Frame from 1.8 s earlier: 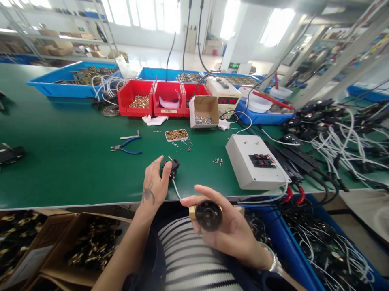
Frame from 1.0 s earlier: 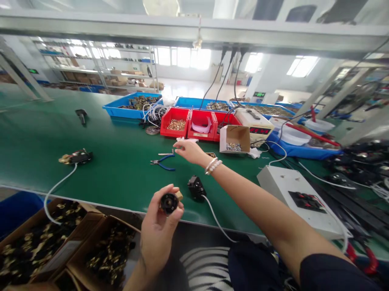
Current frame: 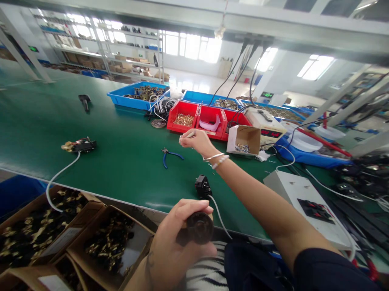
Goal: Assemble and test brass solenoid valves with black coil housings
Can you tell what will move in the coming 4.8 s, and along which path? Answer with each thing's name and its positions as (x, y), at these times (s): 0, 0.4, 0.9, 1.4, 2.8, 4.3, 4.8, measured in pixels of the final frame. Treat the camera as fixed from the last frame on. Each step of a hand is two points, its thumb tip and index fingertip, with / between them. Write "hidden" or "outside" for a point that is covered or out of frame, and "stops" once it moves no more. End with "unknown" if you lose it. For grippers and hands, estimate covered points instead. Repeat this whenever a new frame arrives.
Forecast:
brass valve body with round black collar: (199, 227) (223, 238) (265, 269) (262, 270) (256, 268) (241, 257) (237, 258)
L-shaped metal socket wrench: (187, 137) (248, 250) (298, 281) (282, 278) (266, 274) hidden hidden
left hand: (216, 244)/(210, 205) (246, 258)/(237, 222) outside/(277, 249) outside/(276, 251) outside/(274, 254) outside/(258, 244) outside/(256, 248)
right hand: (182, 141)/(180, 142) (261, 259)/(259, 238) outside/(312, 281) (312, 288)/(289, 274) (293, 278)/(273, 279) (276, 270)/(256, 266) (267, 265)/(249, 261)

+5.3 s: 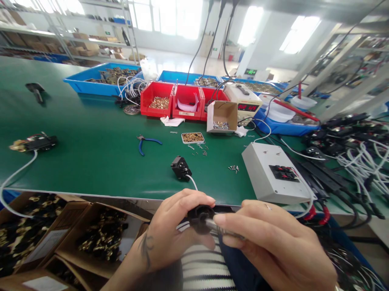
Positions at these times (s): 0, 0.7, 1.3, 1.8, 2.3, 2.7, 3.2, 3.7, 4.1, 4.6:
brass valve body with round black collar: (201, 219) (198, 216) (159, 198) (204, 191) (213, 202) (217, 206) (224, 211) (239, 216) (259, 234) (259, 232)
black coil housing with white cable: (181, 168) (181, 168) (181, 168) (181, 168) (190, 165) (207, 179) (219, 187) (229, 186) (248, 200) (242, 195)
L-shaped metal socket wrench: (220, 230) (212, 227) (165, 158) (161, 141) stops
left hand: (217, 234)/(215, 204) (217, 232)/(212, 199) (174, 213)/(167, 182) (172, 169)/(166, 160) (188, 166)/(185, 154) (194, 185)/(200, 160) (215, 203)/(214, 164) (235, 221)/(220, 176) (251, 233)/(238, 188) (253, 234)/(234, 186)
right hand: (237, 233)/(220, 222) (231, 221)/(215, 220) (169, 174)/(167, 159) (208, 197)/(199, 184) (219, 207)/(209, 187) (226, 207)/(211, 185) (231, 210)/(217, 180) (284, 194)/(241, 169) (291, 191)/(248, 181) (323, 188)/(249, 177)

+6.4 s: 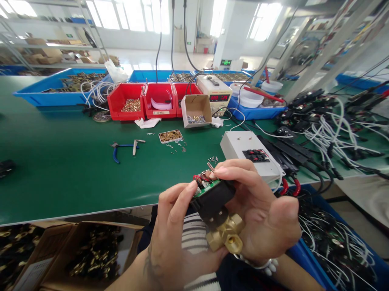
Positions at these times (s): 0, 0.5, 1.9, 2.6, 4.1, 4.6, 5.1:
brass valve body with round black collar: (224, 232) (191, 188) (192, 198) (198, 209) (174, 179) (174, 180) hidden
black coil housing with white cable: (213, 196) (182, 174) (182, 181) (189, 188) (166, 170) (166, 170) hidden
L-shaped metal socket wrench: (136, 145) (136, 145) (136, 145) (136, 145) (128, 143) (116, 137) (104, 131)
small silver screw: hidden hidden (189, 183) (189, 194) hidden hidden hidden
left hand: (224, 228)/(193, 180) (191, 195)/(176, 170) (193, 200)/(177, 171) (199, 214)/(187, 176) (173, 183)/(161, 164) (177, 187)/(165, 164) (182, 188)/(170, 164)
right hand: (263, 197)/(211, 176) (193, 150)/(189, 152) (195, 179)/(192, 181) (198, 186)/(192, 196) (137, 145)/(140, 141) unknown

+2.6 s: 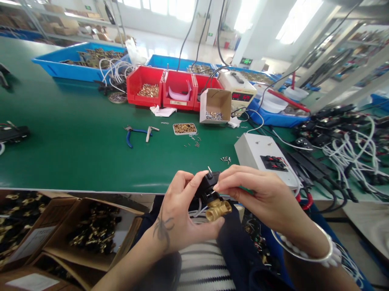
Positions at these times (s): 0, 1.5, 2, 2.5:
brass valve body with round black collar: (217, 208) (187, 173) (188, 174) hidden
black coil housing with white cable: (208, 185) (181, 163) (180, 162) hidden
L-shaped metal socket wrench: (150, 132) (147, 129) (135, 120) (124, 112)
left hand: (216, 213)/(209, 173) (186, 177)/(176, 156) (189, 181)/(180, 156) (194, 183)/(186, 157)
right hand: (223, 185)/(217, 195) (154, 132)/(157, 128) unknown

